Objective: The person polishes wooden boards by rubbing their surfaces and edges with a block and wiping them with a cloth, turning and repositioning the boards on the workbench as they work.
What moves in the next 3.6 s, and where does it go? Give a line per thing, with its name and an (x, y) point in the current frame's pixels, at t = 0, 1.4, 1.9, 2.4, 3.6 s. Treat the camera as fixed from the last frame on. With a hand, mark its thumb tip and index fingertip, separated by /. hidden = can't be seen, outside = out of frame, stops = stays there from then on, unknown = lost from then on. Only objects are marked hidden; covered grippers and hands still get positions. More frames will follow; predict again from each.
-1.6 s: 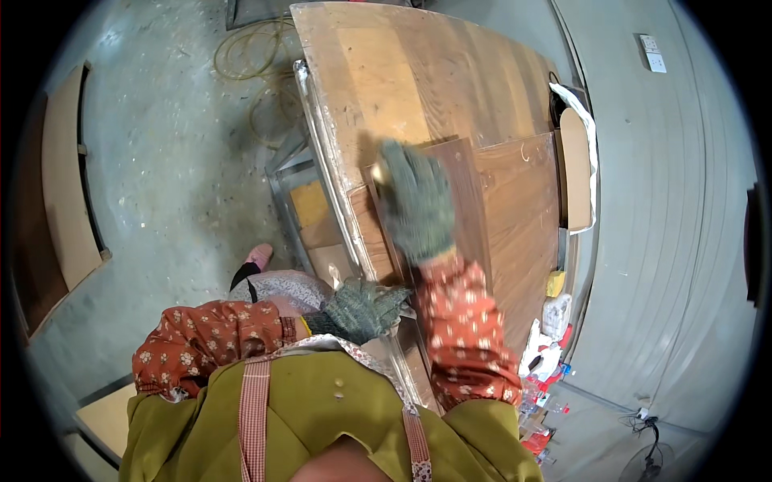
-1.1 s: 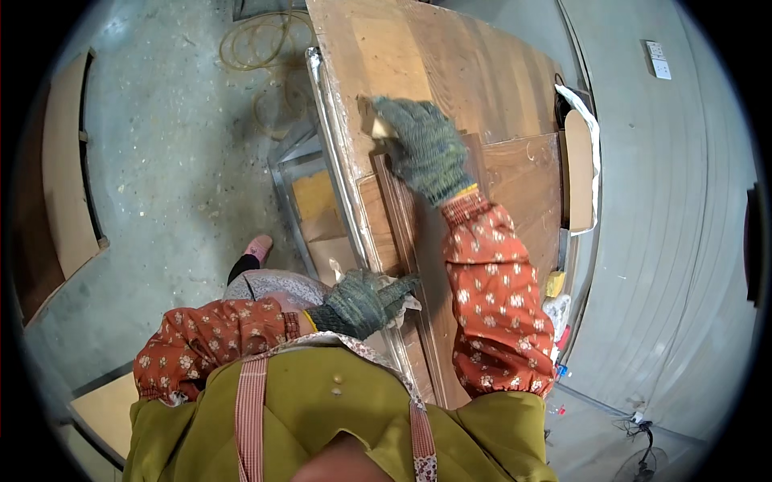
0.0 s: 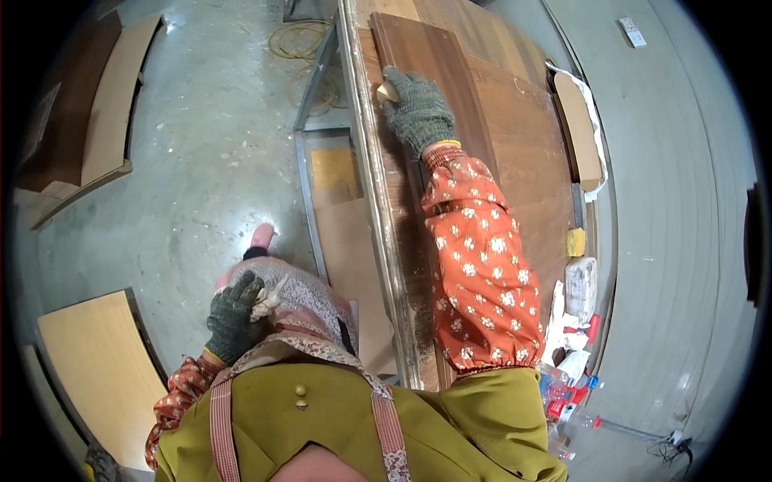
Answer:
small tan sanding block: (386, 93) (441, 411) (454, 467) (463, 465) (501, 457)
stained white cloth: (264, 301) (272, 410) (316, 431) (336, 451) (436, 233)
long dark wooden board: (444, 169) (444, 169) (444, 169) (444, 169) (448, 284)
left hand: (265, 309)/(260, 285) (275, 414)/(264, 399) (317, 436)/(310, 423) (342, 454)/(334, 443) (448, 235)/(446, 242)
right hand: (393, 107)/(395, 94) (442, 416)/(451, 400) (449, 467)/(457, 461) (458, 460)/(471, 456) (491, 404)/(503, 395)

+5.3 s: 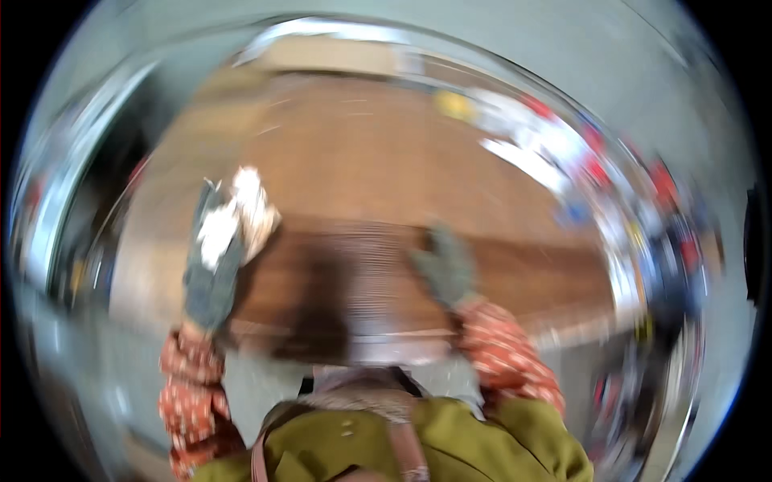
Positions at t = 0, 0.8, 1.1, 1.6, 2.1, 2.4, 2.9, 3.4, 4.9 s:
stained white cloth: (239, 217) (556, 346) (567, 336) (579, 333) (612, 327) (584, 304) (596, 290) (599, 286) (556, 273)
plastic bottle with blue-purple label: (574, 213) (574, 213) (574, 213) (573, 232) (593, 285) (605, 265) (575, 257) (585, 242) (585, 242)
left hand: (234, 236)/(226, 203) (563, 304)/(564, 303) (560, 275)/(554, 274) (572, 220)/(571, 190) (583, 272)/(606, 264) (586, 277)/(601, 275) (561, 264)/(574, 239) (542, 268)/(536, 247) (537, 288)/(535, 276)
right hand: (428, 250)/(439, 230) (576, 332)/(597, 311) (569, 328)/(587, 310) (561, 343)/(577, 321) (618, 325)/(616, 314) (590, 305)/(584, 296) (600, 291)/(593, 286) (588, 289)/(595, 279) (552, 296)/(562, 270)

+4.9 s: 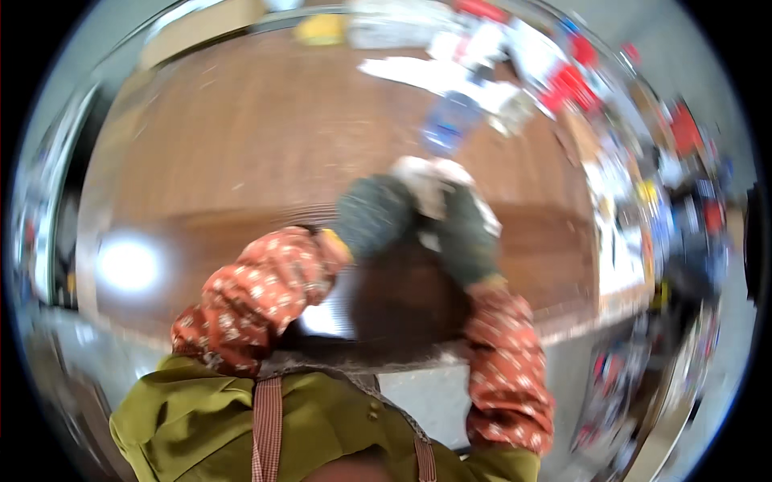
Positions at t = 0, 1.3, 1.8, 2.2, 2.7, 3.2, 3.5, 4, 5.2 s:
stained white cloth: (437, 190) (174, 250) (171, 267) (231, 279) (226, 276) (323, 278) (404, 314) (386, 343) (548, 261)
long dark wooden board: (362, 275) (362, 275) (362, 275) (362, 275) (362, 275) (362, 275) (362, 275) (362, 275) (381, 307)
left hand: (400, 215)/(399, 197) (265, 279)/(243, 260) (261, 275)/(243, 257) (220, 322)/(211, 314) (147, 267)/(146, 258) (232, 212)/(235, 197) (258, 224)/(262, 198) (300, 249)/(311, 212) (207, 367)/(217, 338)
right hand: (437, 227)/(447, 185) (187, 250)/(170, 249) (181, 265)/(165, 262) (251, 283)/(222, 279) (256, 293)/(230, 283) (325, 321)/(303, 294) (412, 331)/(415, 299) (377, 346)/(386, 327) (554, 265)/(558, 244)

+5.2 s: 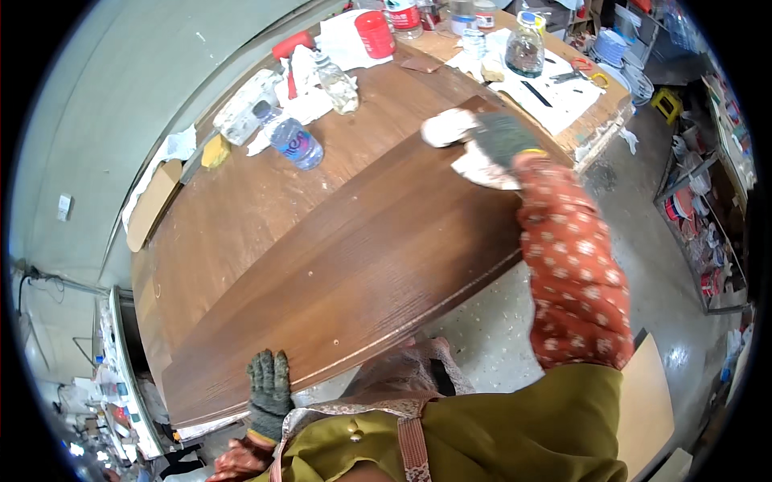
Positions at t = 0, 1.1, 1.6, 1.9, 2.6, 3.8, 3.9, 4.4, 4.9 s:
small tan sanding block: (491, 74) (491, 74) (491, 74) (491, 74) (491, 74) hidden hidden hidden (184, 312)
stained white cloth: (468, 145) (332, 283) (520, 119) (441, 178) (255, 268) (256, 341) (228, 348) (224, 340) (174, 379)
long dark wooden board: (368, 265) (371, 258) (385, 246) (233, 352) stops
left hand: (285, 387)/(279, 356) (257, 257)/(253, 249) (269, 271)/(255, 257) (440, 227)/(416, 182) (270, 276)/(252, 270) (252, 342)/(242, 339) (228, 357)/(220, 354) (215, 321)/(198, 320) (179, 376)/(172, 377)
right hand: (473, 143)/(463, 127) (323, 285)/(322, 266) (532, 135)/(539, 121) (443, 222)/(420, 193) (510, 81)/(508, 65) (236, 334)/(233, 322) (221, 354)/(217, 344) (196, 297)/(200, 292) (204, 286)/(207, 268)

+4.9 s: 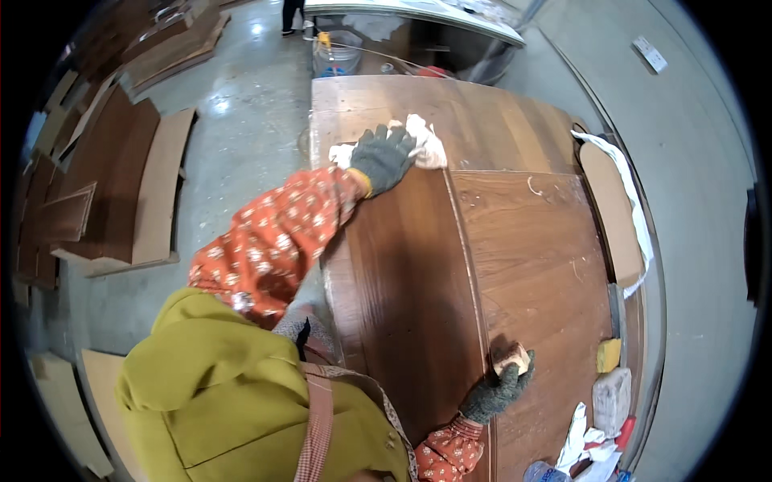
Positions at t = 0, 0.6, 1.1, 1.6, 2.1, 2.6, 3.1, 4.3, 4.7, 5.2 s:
small tan sanding block: (511, 359) (462, 188) (471, 198) (499, 366) (444, 438) (482, 445) (483, 246) (503, 471) outside outside
stained white cloth: (408, 145) (308, 116) (282, 178) (282, 162) (385, 172) (420, 139) (388, 134) (446, 383) (448, 366) (445, 348)
long dark wooden board: (416, 325) (416, 325) (416, 325) (416, 325) (414, 346) (454, 364) (456, 361) (461, 433) (471, 449) (473, 480)
left hand: (409, 160)/(412, 141) (301, 134)/(306, 123) (313, 209)/(336, 193) (307, 207)/(341, 201) (430, 173)/(462, 174) (463, 139)/(476, 134) (429, 99)/(457, 93) (484, 395)/(520, 392) (484, 384)/(521, 379) (480, 350)/(519, 352)
right hand: (516, 368)/(528, 351) (454, 190)/(481, 187) (464, 197)/(490, 199) (496, 358)/(520, 364) (440, 436)/(451, 460) (481, 443)/(492, 455) (484, 271)/(532, 257) (496, 479)/outside outside outside

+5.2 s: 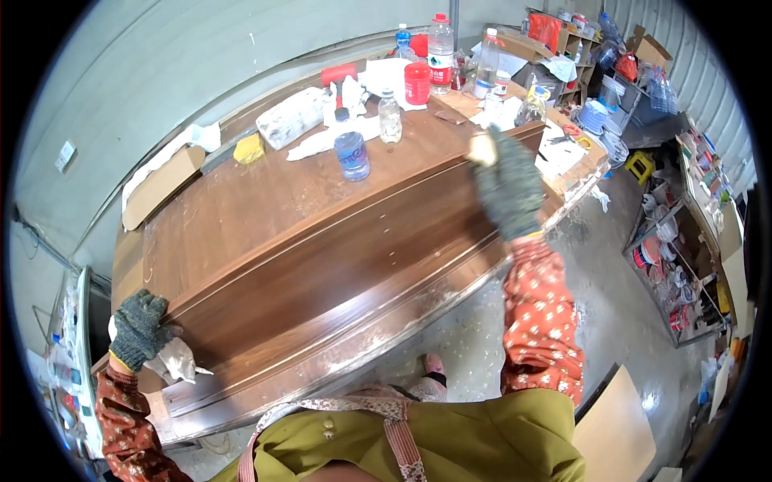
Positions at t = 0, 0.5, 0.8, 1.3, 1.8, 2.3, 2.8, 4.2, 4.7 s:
small tan sanding block: (481, 149) (517, 120) (513, 112) (539, 179) (477, 150) (544, 197) (531, 225) (227, 383) (226, 384)
stained white cloth: (172, 359) (228, 321) (222, 317) (233, 286) (272, 296) (278, 303) (282, 309) (161, 384) (154, 381)
long dark wooden board: (356, 247) (364, 235) (365, 233) (373, 240) (380, 283) (398, 268) (390, 267) (301, 286) (301, 286)
left hand: (175, 332)/(161, 309) (227, 297)/(219, 258) (222, 289)/(214, 251) (256, 264)/(251, 232) (310, 256)/(302, 244) (296, 245)/(288, 237) (308, 249)/(296, 245) (165, 342)/(158, 323) (159, 345)/(152, 325)
right hand: (478, 160)/(489, 131) (513, 128)/(523, 102) (513, 121)/(528, 99) (533, 176)/(547, 167) (480, 154)/(483, 143) (540, 201)/(552, 189) (517, 232)/(540, 217) (233, 384)/(236, 370) (223, 385)/(226, 369)

